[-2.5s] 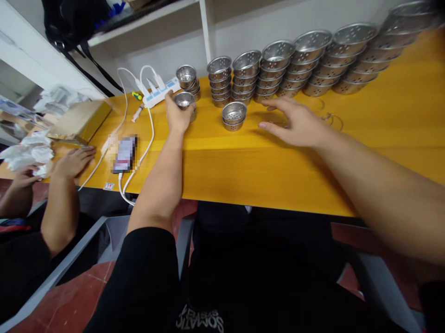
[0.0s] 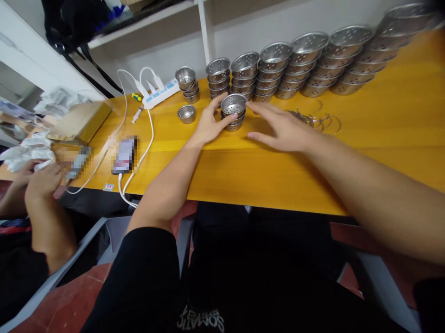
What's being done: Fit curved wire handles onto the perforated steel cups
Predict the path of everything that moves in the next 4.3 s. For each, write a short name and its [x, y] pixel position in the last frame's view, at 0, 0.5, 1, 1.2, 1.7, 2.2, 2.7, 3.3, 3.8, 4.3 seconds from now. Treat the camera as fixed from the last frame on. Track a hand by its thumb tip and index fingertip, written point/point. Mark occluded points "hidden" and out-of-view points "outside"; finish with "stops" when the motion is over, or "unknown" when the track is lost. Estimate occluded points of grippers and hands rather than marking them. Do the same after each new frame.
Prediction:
perforated steel cup: [187, 114] [187, 114] [186, 107] [202, 89] [248, 112] [251, 113] [257, 114] [217, 91] [236, 98] [236, 100]
left hand: [237, 118]/[231, 94] [234, 113]/[224, 87] [200, 99]/[184, 90] [219, 96]/[197, 74] [246, 121]/[257, 93] [249, 117]/[263, 97] [249, 116]/[267, 102] [224, 97]/[215, 72] [235, 106]/[229, 84] [231, 106]/[228, 81]
right hand: [246, 136]/[239, 106] [246, 138]/[240, 103] [254, 132]/[249, 100] [257, 125]/[249, 98] [246, 132]/[239, 129] [263, 115]/[262, 121] [264, 120]/[266, 124] [271, 129]/[278, 128] [244, 137]/[242, 96] [245, 136]/[243, 97]

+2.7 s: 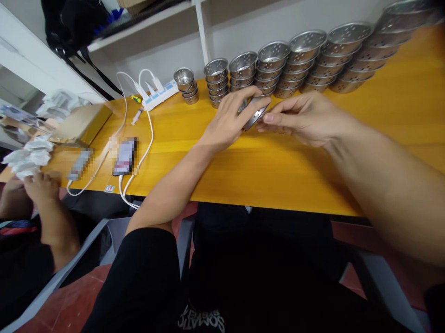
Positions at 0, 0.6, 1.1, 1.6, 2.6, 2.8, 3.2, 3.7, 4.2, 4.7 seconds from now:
perforated steel cup: [254, 114] [214, 92] [234, 98] stops
perforated steel cup: [184, 79] [184, 79] [184, 79] [184, 79] [178, 54] [238, 63] [255, 104] [245, 111] [247, 113] [220, 88]
left hand: [248, 116]/[266, 102] [222, 97]/[213, 73] [234, 106]/[227, 84] [230, 106]/[227, 81] [185, 64]/[182, 67] [235, 91]/[225, 86] [253, 127]/[252, 76] [249, 124]/[254, 90] [254, 131]/[259, 97] [222, 101]/[204, 64]
right hand: [261, 120]/[264, 124] [270, 129]/[277, 127] [242, 137]/[240, 96] [243, 136]/[241, 97] [253, 128]/[251, 92] [258, 118]/[264, 66] [251, 129]/[243, 101] [252, 129]/[245, 108] [257, 129]/[244, 113] [268, 127]/[271, 120]

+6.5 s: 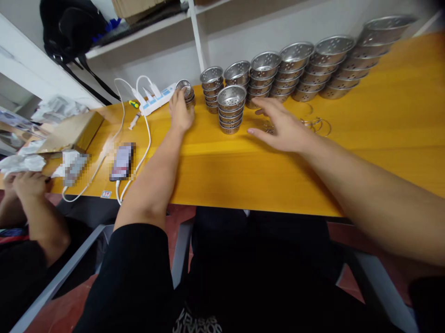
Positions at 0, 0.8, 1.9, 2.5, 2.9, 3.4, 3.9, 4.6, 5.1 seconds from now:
perforated steel cup: [184, 90] [175, 88] [251, 130] [252, 129] [253, 129] [254, 130] [286, 129] [247, 141] [247, 141]
perforated steel cup: [188, 97] [179, 96] [245, 132] [245, 132] [245, 132] [246, 133] [257, 130] [226, 86] [235, 92]
left hand: [200, 103]/[190, 96] [180, 104]/[177, 100] [247, 147]/[253, 116] [250, 145]/[252, 118] [254, 143]/[252, 118] [254, 144]/[253, 119] [265, 143]/[261, 115] [228, 95]/[211, 66] [235, 104]/[229, 72]
right hand: [246, 133]/[244, 101] [251, 130]/[247, 101] [256, 148]/[251, 147] [255, 148]/[257, 143] [255, 141]/[260, 135] [257, 142]/[263, 136] [264, 125]/[275, 120] [250, 128]/[248, 99] [241, 135]/[242, 83]

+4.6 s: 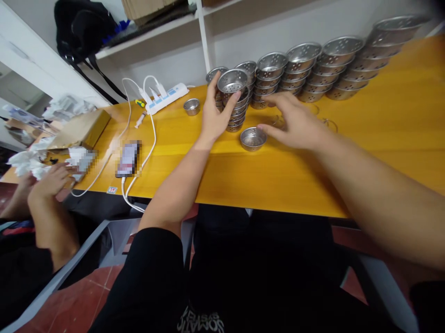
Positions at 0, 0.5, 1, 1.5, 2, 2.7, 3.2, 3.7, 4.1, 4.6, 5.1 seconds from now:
perforated steel cup: [253, 140] [253, 140] [253, 140] [254, 138] [257, 112] [262, 118] [253, 117] [239, 90] [229, 73] [243, 76] [242, 77]
perforated steel cup: [233, 85] [241, 91] [243, 91] [244, 89] [244, 89] [244, 89] [244, 89] [244, 89] [244, 89] hidden hidden
stack of perforated steel cups: [236, 110] [236, 110] [241, 107] [242, 100] stops
left hand: [235, 95]/[218, 65] [241, 103]/[236, 71] unknown
right hand: [255, 127]/[254, 98] [247, 134]/[249, 82] [243, 133]/[245, 85] [259, 150]/[263, 147] [261, 130]/[260, 127] [270, 128]/[275, 125] [301, 110]/[293, 116] [266, 133]/[273, 131] [262, 132]/[264, 130] [262, 133]/[264, 130] [259, 134]/[263, 130]

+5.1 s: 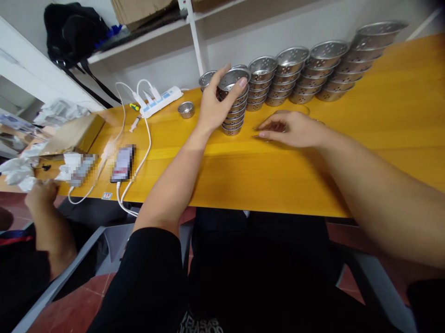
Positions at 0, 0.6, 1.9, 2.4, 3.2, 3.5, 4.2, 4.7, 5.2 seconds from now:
perforated steel cup: [234, 80] [233, 83] [179, 74] stops
perforated steel cup: [186, 110] [186, 110] hidden [177, 116] [245, 124] [244, 129] [244, 129] [246, 127] [244, 131]
stack of perforated steel cups: [234, 106] [232, 102] [185, 93] stops
left hand: [235, 82]/[236, 60] [245, 111]/[228, 77] unknown
right hand: [253, 136]/[256, 132] [254, 136]/[255, 133] [254, 135]/[256, 133] [255, 136]/[256, 133] [258, 129]/[253, 126] [248, 146]/[243, 141] [247, 141]/[253, 141] [250, 135]/[259, 134] [257, 141]/[260, 137]

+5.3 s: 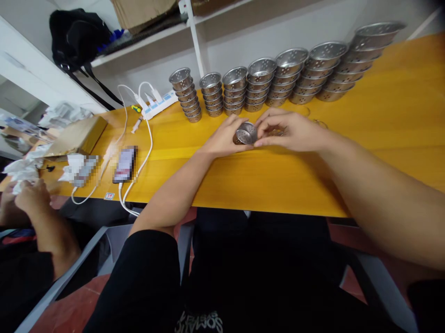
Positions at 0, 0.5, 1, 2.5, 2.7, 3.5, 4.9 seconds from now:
perforated steel cup: [180, 78] hidden hidden hidden hidden [178, 68] [178, 68]
perforated steel cup: [245, 134] [205, 54] [209, 70] [209, 72] [209, 72] [205, 67] [202, 65]
stack of perforated steel cups: [186, 95] [186, 95] [186, 95] hidden hidden [184, 85] [184, 85]
stack of perforated steel cups: [212, 94] [212, 94] [212, 94] [212, 94] [212, 94] [208, 83] [206, 82]
stack of perforated steel cups: [259, 85] [259, 85] [259, 85] [259, 85] [259, 85] [259, 85] [253, 73]
left hand: [251, 148]/[250, 123] [221, 79]/[216, 39] [208, 87]/[215, 60] unknown
right hand: [254, 145]/[258, 139] [259, 135]/[267, 133] [259, 136]/[265, 133] [258, 138]/[263, 136] [257, 138]/[263, 135] [257, 138]/[262, 136] [259, 128]/[262, 127]

